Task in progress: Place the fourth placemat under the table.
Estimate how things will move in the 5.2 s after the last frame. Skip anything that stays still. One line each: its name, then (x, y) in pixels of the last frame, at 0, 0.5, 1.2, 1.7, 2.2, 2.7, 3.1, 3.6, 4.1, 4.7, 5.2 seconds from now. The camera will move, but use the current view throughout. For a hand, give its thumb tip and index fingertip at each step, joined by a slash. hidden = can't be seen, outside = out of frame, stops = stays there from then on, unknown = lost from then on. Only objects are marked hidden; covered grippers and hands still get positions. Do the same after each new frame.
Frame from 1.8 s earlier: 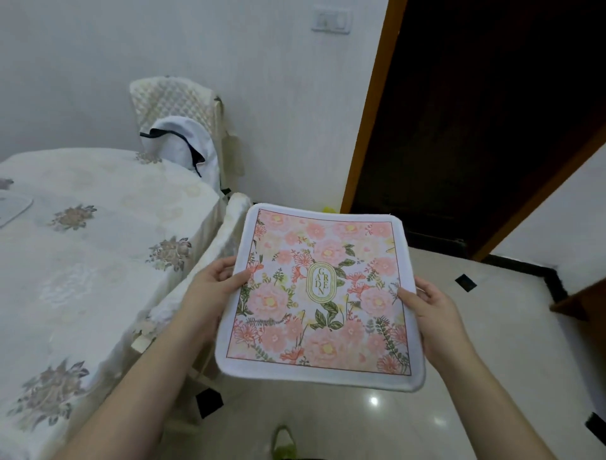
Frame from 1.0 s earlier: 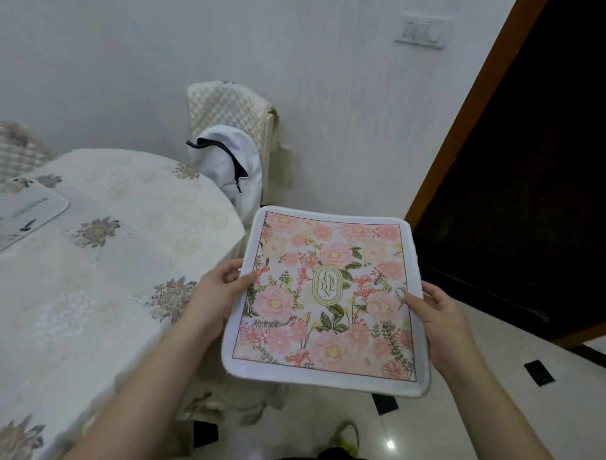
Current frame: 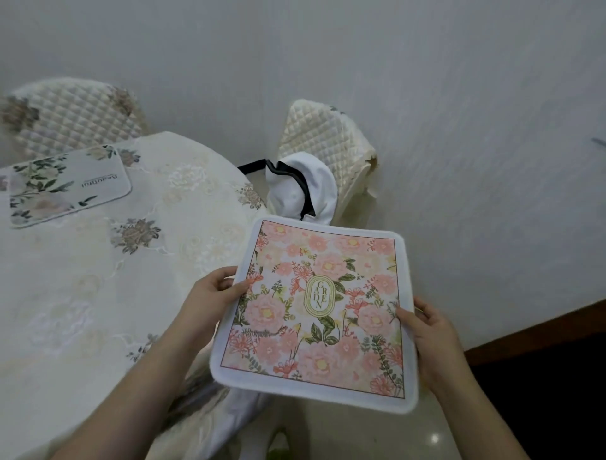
pink floral placemat: (319, 300) (301, 250) (247, 245) (186, 264) (137, 293) (105, 320) (101, 334) stops
left hand: (253, 277)/(251, 271) (246, 245)/(239, 245) (194, 264)/(184, 266) (115, 284)/(108, 287) (49, 313)/(29, 328) (2, 371)/outside outside (9, 377)/outside (152, 324)/(127, 339) (161, 355)/(133, 390) (86, 374)/(45, 390)
right hand: (393, 308)/(397, 297) (356, 237)/(357, 231) (287, 212)/(282, 210) (233, 226)/(226, 228) (198, 259)/(191, 261) (171, 284)/(167, 287) (163, 296)/(165, 300) (157, 281)/(177, 289) (139, 316)/(124, 325) (130, 271)/(108, 271) (80, 334)/(46, 349)

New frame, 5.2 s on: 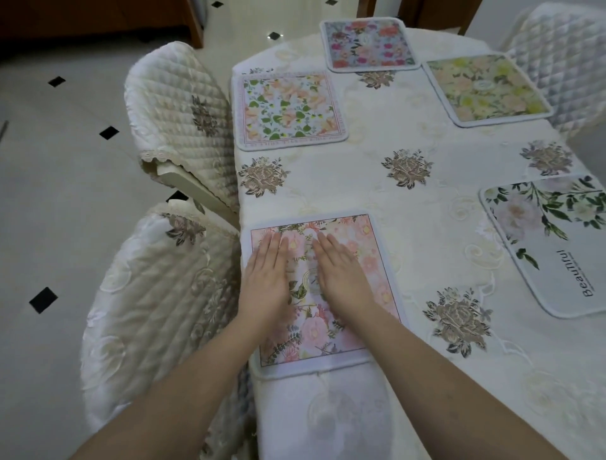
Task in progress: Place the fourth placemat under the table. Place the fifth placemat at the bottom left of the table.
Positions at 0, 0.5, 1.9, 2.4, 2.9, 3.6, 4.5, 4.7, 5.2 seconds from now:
left hand: (278, 272)/(280, 242) (293, 249)/(284, 221) (307, 299)/(306, 256) (265, 435)/(260, 347) outside outside outside outside outside
right hand: (322, 264)/(317, 238) (328, 235)/(334, 212) (349, 308)/(361, 281) (332, 427)/(352, 360) outside outside outside outside outside

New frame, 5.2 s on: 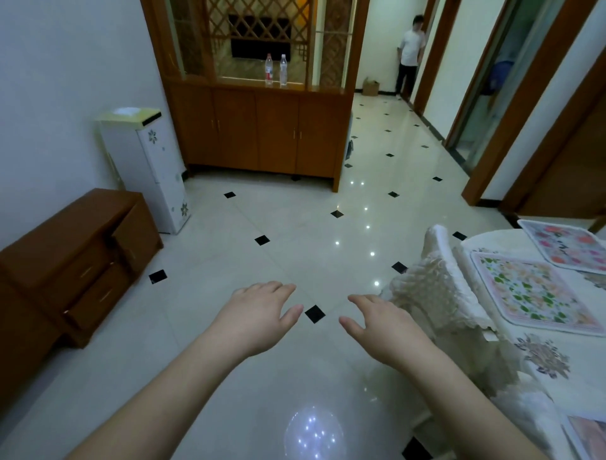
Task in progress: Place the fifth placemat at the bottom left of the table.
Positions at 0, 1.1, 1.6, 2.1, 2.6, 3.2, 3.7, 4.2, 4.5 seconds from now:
left hand: (301, 301)/(296, 278) (346, 177)/(343, 173) (344, 149)/(344, 148) (384, 146)/(386, 144) (419, 139)/(421, 138) (454, 134)/(461, 135) (511, 141)/(518, 143) (568, 155)/(579, 158) (587, 159)/(595, 175)
right hand: (341, 313)/(349, 292) (361, 184)/(365, 180) (356, 160)/(363, 159) (393, 155)/(400, 157) (427, 146)/(433, 147) (455, 145)/(463, 146) (516, 158)/(527, 161) (563, 172)/(577, 176) (585, 183)/(602, 189)

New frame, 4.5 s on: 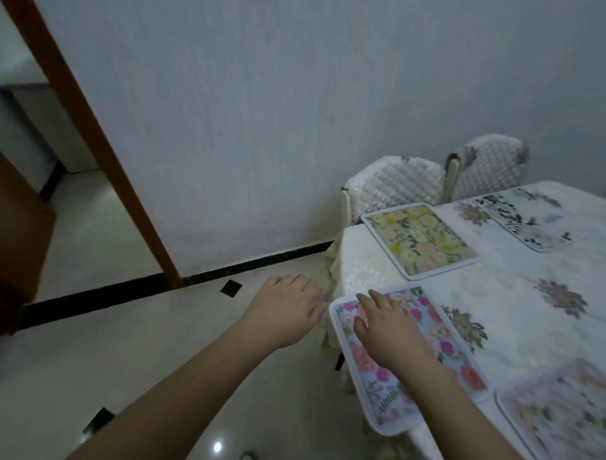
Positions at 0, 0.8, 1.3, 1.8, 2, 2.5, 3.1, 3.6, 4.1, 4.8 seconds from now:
blue placemat with pink roses: (402, 348) (402, 348) (402, 348) (402, 348) (402, 348) (395, 339) (439, 347) outside outside hidden
left hand: (326, 303)/(319, 285) (421, 311)/(425, 301) (419, 324)/(418, 319) (390, 311)/(405, 306) (384, 313)/(397, 313) (386, 288)/(393, 273) (434, 292)/(446, 284) (539, 431)/(568, 428) outside outside
right hand: (356, 312)/(359, 288) (427, 344)/(442, 328) (431, 357)/(453, 347) (414, 362)/(441, 370) (414, 375)/(447, 390) (433, 384)/(461, 402) (480, 420)/(522, 438) outside unknown

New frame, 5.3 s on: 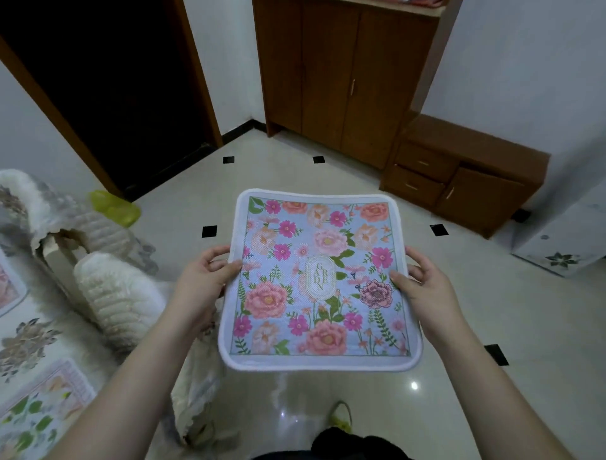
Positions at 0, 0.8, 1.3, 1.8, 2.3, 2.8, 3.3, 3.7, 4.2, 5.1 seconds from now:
blue placemat with pink roses: (319, 277) (267, 188) (236, 156) (217, 122) (155, 123) (98, 113) (67, 101) (23, 106) outside outside
left hand: (243, 263)/(239, 251) (205, 186)/(199, 179) (180, 152)/(176, 150) (169, 121)/(165, 118) (107, 127)/(100, 129) (46, 118)/(39, 120) (19, 105)/(11, 106) outside outside outside
right hand: (391, 271)/(398, 245) (312, 164)/(312, 152) (273, 132)/(274, 124) (247, 98)/(245, 93) (179, 95)/(175, 91) (121, 86)/(116, 81) (84, 75)/(80, 73) (39, 80)/(34, 80) outside outside

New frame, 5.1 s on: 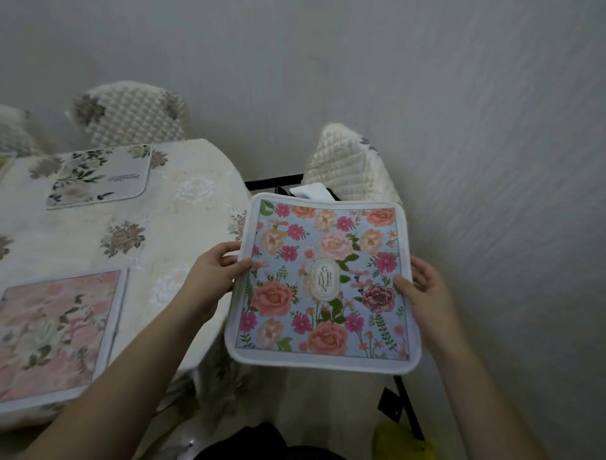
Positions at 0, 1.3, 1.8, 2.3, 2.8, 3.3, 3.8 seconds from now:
blue placemat with pink roses: (324, 279) (201, 212) (194, 212) (192, 219) stops
left hand: (256, 258)/(251, 245) (160, 231)/(147, 236) (173, 237)/(163, 247) (179, 256)/(173, 260) (183, 250)/(175, 261) (162, 246)/(149, 245) (161, 243)/(140, 244)
right hand: (395, 274)/(401, 256) (226, 178)/(223, 171) (199, 177)/(199, 176) (188, 184)/(187, 183) (190, 188)/(188, 187) (164, 209)/(154, 211) (161, 216)/(146, 209)

